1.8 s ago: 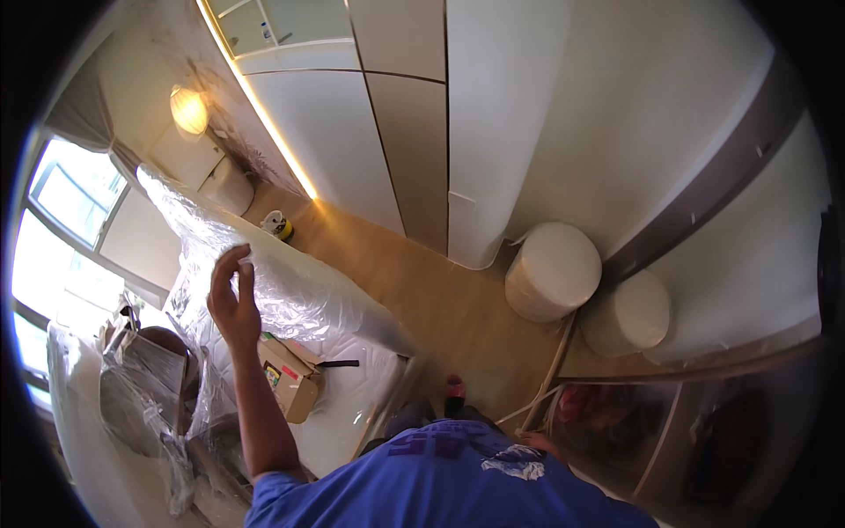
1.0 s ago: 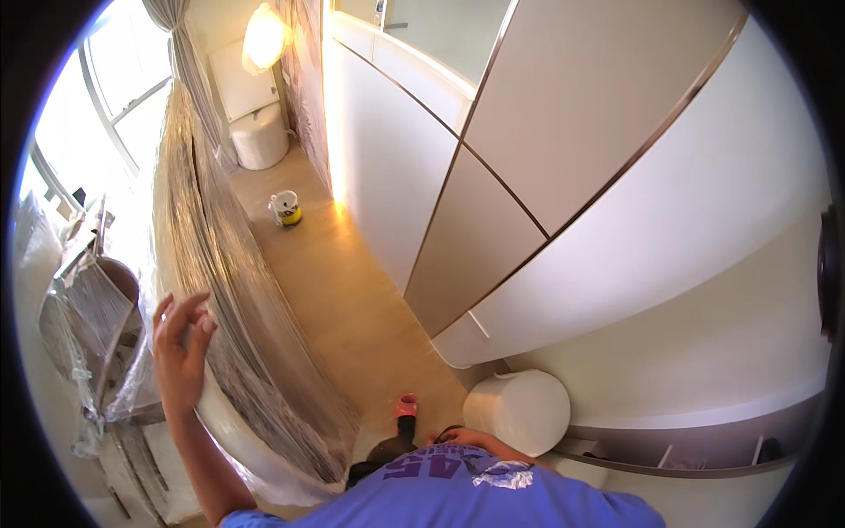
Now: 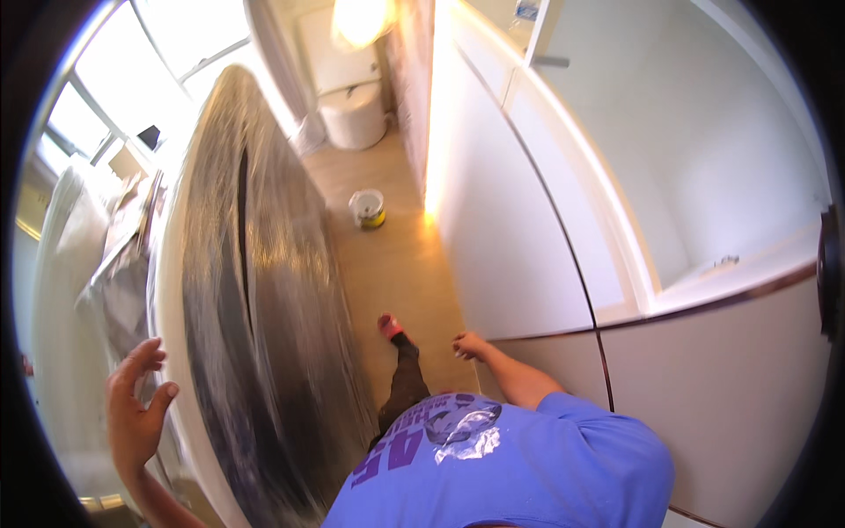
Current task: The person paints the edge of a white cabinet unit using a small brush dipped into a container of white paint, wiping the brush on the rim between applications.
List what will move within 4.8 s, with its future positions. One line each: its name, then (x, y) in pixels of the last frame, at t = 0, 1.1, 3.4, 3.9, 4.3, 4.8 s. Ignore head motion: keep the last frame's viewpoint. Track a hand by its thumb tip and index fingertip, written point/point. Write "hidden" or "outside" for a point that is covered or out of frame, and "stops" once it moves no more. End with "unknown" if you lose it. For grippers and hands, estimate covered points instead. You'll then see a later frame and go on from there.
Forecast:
small white paint bucket with yellow label: (368, 209) (368, 209) (368, 209) (370, 210) (366, 205) (376, 167)
thin wooden paintbrush: hidden hidden (378, 212) (351, 219) (348, 198) (344, 161)
left hand: (171, 393)/(153, 342) (221, 124)/(209, 98) unknown
right hand: (449, 344)/(449, 342) (404, 222)/(403, 224) (382, 213)/(384, 214) (352, 221)/(356, 224) (357, 214)/(360, 217) (344, 170)/(349, 173)

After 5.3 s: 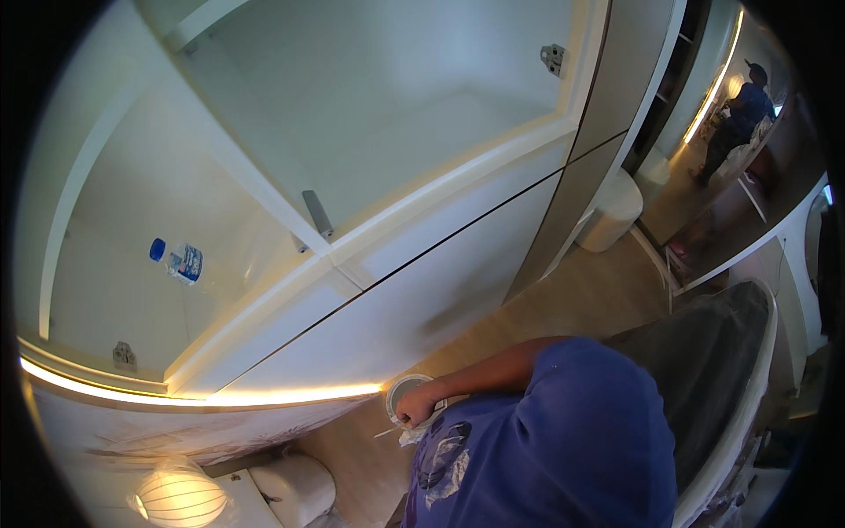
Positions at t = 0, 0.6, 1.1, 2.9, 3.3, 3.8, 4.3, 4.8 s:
small white paint bucket with yellow label: (411, 397) (484, 355) (518, 355) (445, 367) (438, 376) (436, 375) (430, 370) (428, 369)
thin wooden paintbrush: (389, 430) (459, 374) (493, 348) (476, 379) (473, 377) (468, 376) (464, 374) (488, 376)
left hand: outside/(331, 512) (452, 395)/(470, 412) (470, 375)/(476, 376) (450, 354)/(447, 364) (449, 355)/(447, 366) (448, 354)/(446, 365) (436, 349)/(436, 361) (430, 348)/(430, 360)
right hand: (413, 429)/(409, 424) (470, 383)/(472, 379) (492, 361)/(494, 363) (476, 381)/(469, 377) (442, 368)/(439, 364) (434, 363)/(426, 355) (469, 379)/(464, 373) (501, 380)/(496, 375)

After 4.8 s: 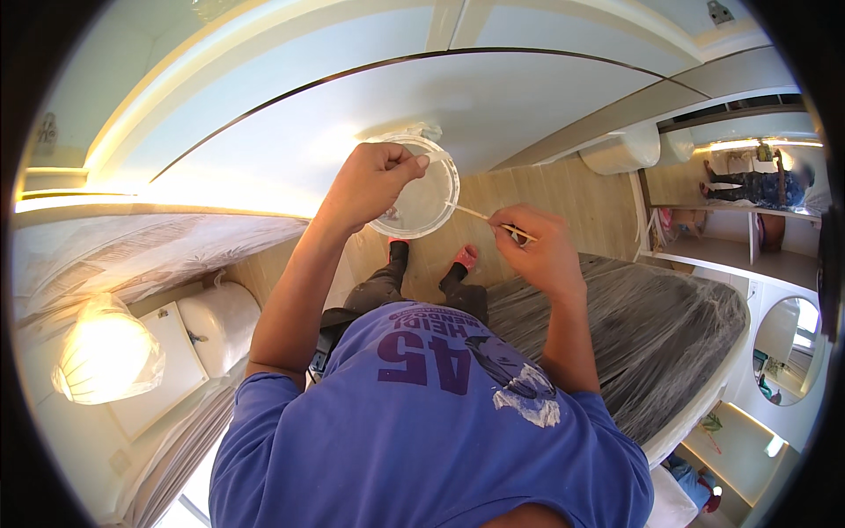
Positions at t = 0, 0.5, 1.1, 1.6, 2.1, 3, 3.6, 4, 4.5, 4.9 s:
small white paint bucket with yellow label: (411, 189) (408, 190) (397, 201) (390, 220) (390, 215) stops
thin wooden paintbrush: (486, 219) (497, 227) (564, 170) (656, 111) (654, 95) (652, 89) stops
left hand: (427, 158)/(418, 177) (414, 164)/(407, 181) (374, 173)/(369, 188) (372, 196)/(365, 210) stops
right hand: (500, 229)/(496, 222) (500, 240)/(493, 232) (579, 195)/(577, 181) (662, 124)/(663, 120) (651, 92)/(656, 87) (649, 86)/(652, 79) stops

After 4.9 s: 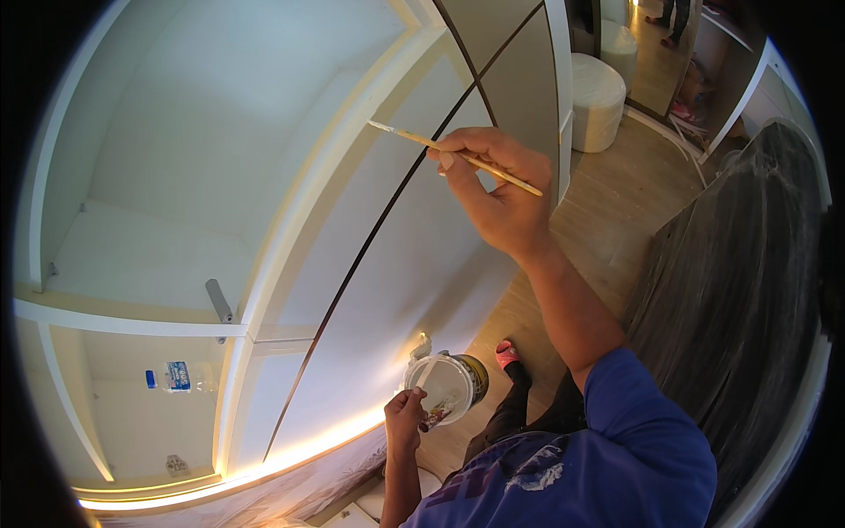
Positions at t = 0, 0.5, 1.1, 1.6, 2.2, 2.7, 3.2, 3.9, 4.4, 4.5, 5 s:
thin wooden paintbrush: (456, 153) (463, 140) (468, 137) (464, 141) (462, 144) (457, 150) (453, 157) (460, 143) (456, 149) (463, 143) (457, 152)
right hand: (450, 156)/(443, 146) (457, 142)/(450, 132) (462, 140)/(456, 130) (458, 145)/(452, 134) (459, 150)/(450, 139) (455, 156)/(441, 144) (452, 161)/(440, 152) (459, 152)/(449, 140) (456, 156)/(447, 146) (461, 149)/(452, 138) (455, 160)/(445, 150)

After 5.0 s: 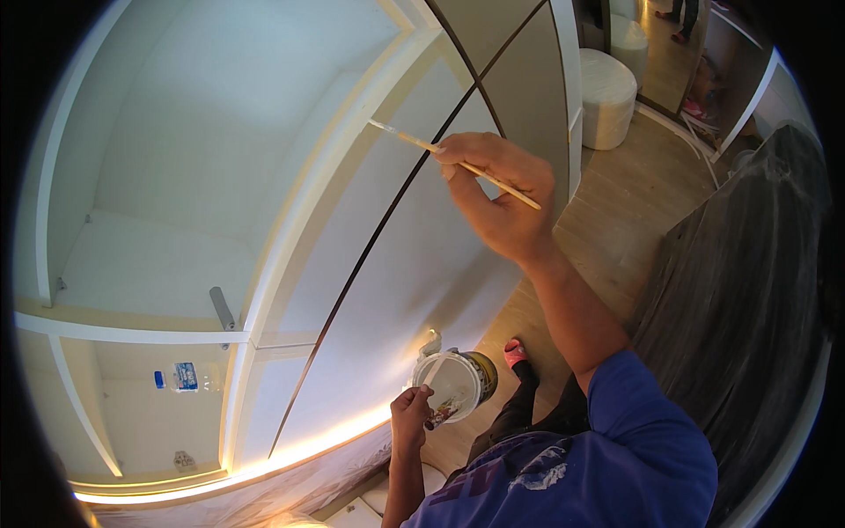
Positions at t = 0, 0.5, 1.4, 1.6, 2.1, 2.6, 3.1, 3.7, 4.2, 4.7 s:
small white paint bucket with yellow label: (453, 384) (454, 384) (455, 385) (454, 385) (453, 385) (452, 385) (451, 385) (444, 391) (444, 391) (437, 402)
thin wooden paintbrush: (457, 160) (454, 164) (454, 159) (465, 145) (447, 173) (481, 132) (421, 81) (393, 89) (514, 225) (478, 376)
right hand: (455, 167)/(444, 157) (450, 167)/(438, 156) (452, 167)/(443, 155) (460, 153)/(451, 140) (446, 179)/(432, 168) (485, 141)/(475, 125) (436, 107)/(406, 84) (399, 123)/(377, 92) (542, 255)/(517, 217) (477, 380)/(472, 374)

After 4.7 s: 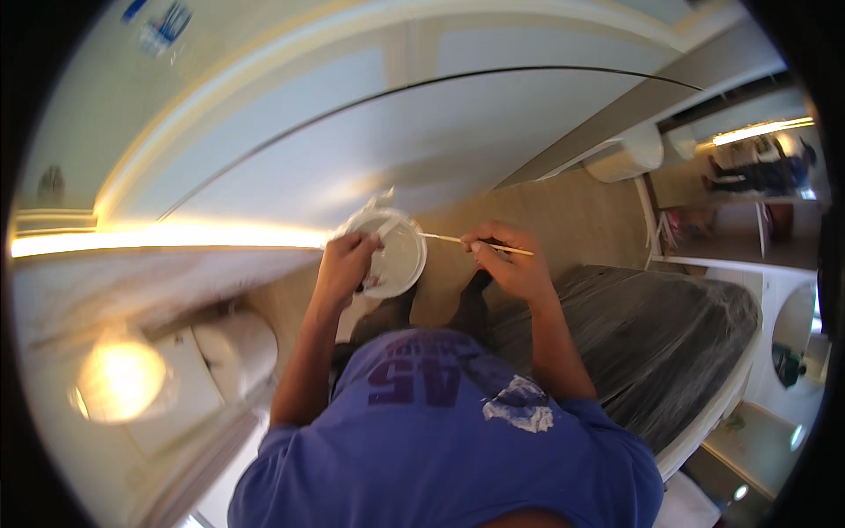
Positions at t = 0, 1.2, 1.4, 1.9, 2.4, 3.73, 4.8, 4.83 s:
small white paint bucket with yellow label: (384, 252) (376, 248) (376, 247) (373, 245) (376, 238) (358, 274) stops
thin wooden paintbrush: (475, 243) hidden hidden (436, 260) (469, 259) (641, 102) (642, 95) (642, 94)
left hand: (374, 236)/(380, 248) (379, 223)/(383, 242) (380, 222)/(383, 242) (374, 216)/(376, 236) (372, 212)/(374, 229) (321, 251)/(326, 264) stops
right hand: (474, 246)/(469, 238) (372, 243)/(372, 242) (385, 251)/(386, 250) (446, 267)/(435, 258) (478, 266)/(467, 255) (636, 99)/(640, 95) (637, 90)/(641, 86) (636, 90)/(640, 86)

